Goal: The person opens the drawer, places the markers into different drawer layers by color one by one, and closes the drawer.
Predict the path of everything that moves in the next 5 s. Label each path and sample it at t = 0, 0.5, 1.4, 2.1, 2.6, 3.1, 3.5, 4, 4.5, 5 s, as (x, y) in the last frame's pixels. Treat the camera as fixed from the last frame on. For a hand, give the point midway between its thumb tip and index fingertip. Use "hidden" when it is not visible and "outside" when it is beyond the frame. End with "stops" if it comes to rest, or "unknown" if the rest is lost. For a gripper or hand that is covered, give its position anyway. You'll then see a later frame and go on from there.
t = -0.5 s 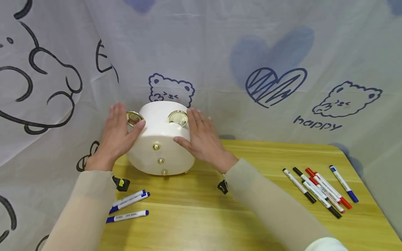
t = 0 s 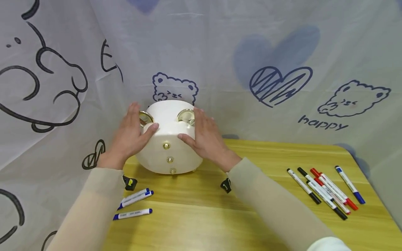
white drawer organizer with gold ears: (168, 136) (173, 135) (200, 136) (230, 136) (247, 138) (250, 138) stops
white top drawer with gold knob: (166, 144) (173, 144) (199, 143) (227, 145) (245, 148) stops
right hand: (187, 121) (185, 117) (212, 118) (243, 118) (261, 120) (261, 119) (261, 119) (261, 119) (261, 119) (263, 121)

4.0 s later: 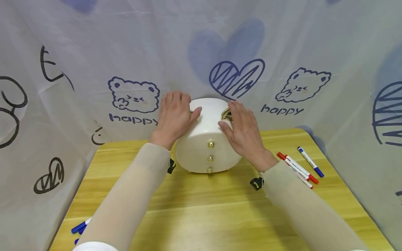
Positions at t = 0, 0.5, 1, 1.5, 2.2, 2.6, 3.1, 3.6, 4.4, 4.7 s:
right hand: (223, 113) (223, 114) (225, 116) (229, 137) (216, 150) (212, 145) (210, 143) (209, 142) (210, 148) (211, 153)

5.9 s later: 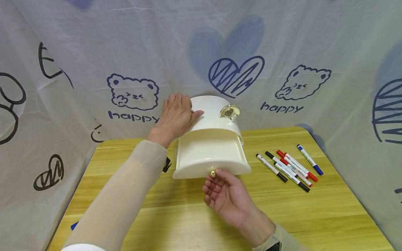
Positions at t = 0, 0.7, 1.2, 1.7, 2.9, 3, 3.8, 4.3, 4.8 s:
right hand: (212, 170) (213, 173) (212, 174) (212, 175) (237, 180) (242, 179) (279, 162) (280, 167) (278, 168)

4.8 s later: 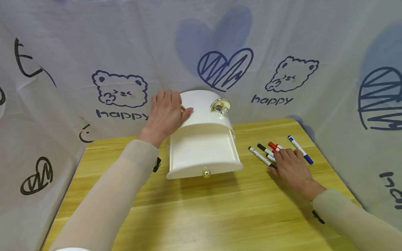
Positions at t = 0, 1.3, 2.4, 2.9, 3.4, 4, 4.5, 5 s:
white marker with black cap: (264, 160) (264, 160) (262, 160) (261, 160) (261, 156) (262, 148) (262, 141) (261, 134)
right hand: (269, 160) (265, 163) (261, 161) (261, 161) (261, 158) (263, 149) (263, 143) (263, 136)

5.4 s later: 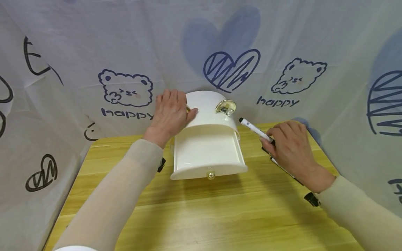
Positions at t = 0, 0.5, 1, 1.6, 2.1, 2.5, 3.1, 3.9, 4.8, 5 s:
white marker with black cap: (259, 132) (237, 130) (217, 137) (208, 140) (206, 145) (205, 147) (206, 149) (204, 155) (194, 166) (194, 166)
right hand: (262, 135) (241, 132) (223, 140) (215, 144) (213, 148) (212, 149) (212, 150) (212, 152) (213, 136) (220, 132)

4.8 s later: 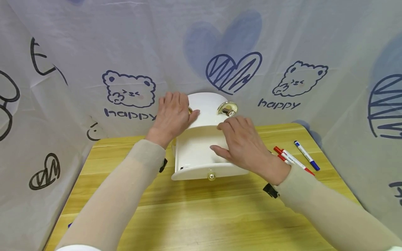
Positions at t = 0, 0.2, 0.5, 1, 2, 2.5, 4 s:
right hand: (215, 136) (222, 133) (240, 130) (267, 136) (282, 171) (285, 177) (283, 176)

